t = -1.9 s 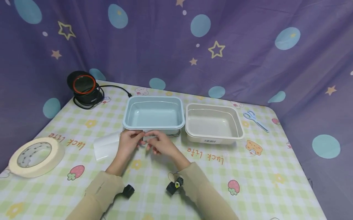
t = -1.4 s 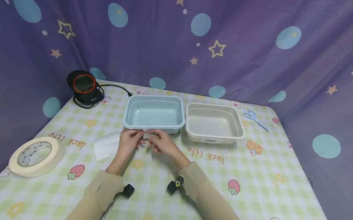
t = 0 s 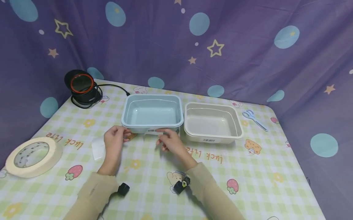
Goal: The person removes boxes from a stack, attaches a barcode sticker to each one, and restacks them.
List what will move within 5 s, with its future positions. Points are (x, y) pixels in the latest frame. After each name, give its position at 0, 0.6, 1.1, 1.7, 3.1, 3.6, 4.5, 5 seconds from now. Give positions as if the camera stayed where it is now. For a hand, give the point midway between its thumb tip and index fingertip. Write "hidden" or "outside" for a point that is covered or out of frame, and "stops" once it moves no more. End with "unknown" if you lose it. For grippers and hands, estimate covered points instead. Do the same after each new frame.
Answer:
left hand: (123, 128) (126, 118) (125, 115) (127, 111) unknown
right hand: (153, 133) (152, 132) (150, 132) (151, 131) (140, 130) (153, 130) (146, 132) (138, 131)

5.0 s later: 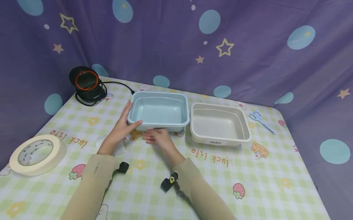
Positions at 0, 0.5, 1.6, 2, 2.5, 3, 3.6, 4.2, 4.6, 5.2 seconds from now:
right hand: (143, 131) (159, 132) (161, 128) (156, 131) (150, 129) (145, 130) (151, 128) (161, 131) (162, 134) (197, 133)

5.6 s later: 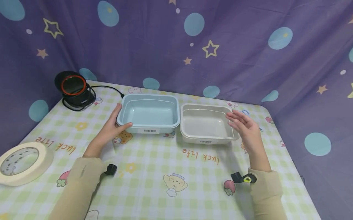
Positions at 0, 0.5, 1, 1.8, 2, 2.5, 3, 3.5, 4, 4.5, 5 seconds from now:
light blue plastic box: (149, 113) (149, 113) (149, 113) (149, 113) (153, 115) (166, 118) (171, 124) (178, 135) (180, 138) stops
beige plastic box: (209, 123) (209, 123) (209, 123) (217, 121) (219, 115) (217, 106) (203, 107) (192, 109) (185, 112) (184, 113) (182, 115)
white barcode sticker: (150, 130) (150, 130) (150, 130) (150, 130) (153, 132) (166, 137) (177, 140) (181, 141) stops
right hand: (228, 115) (236, 122) (233, 125) (242, 123) (245, 119) (245, 111) (231, 108) (221, 107) (215, 109) (212, 113) (210, 116)

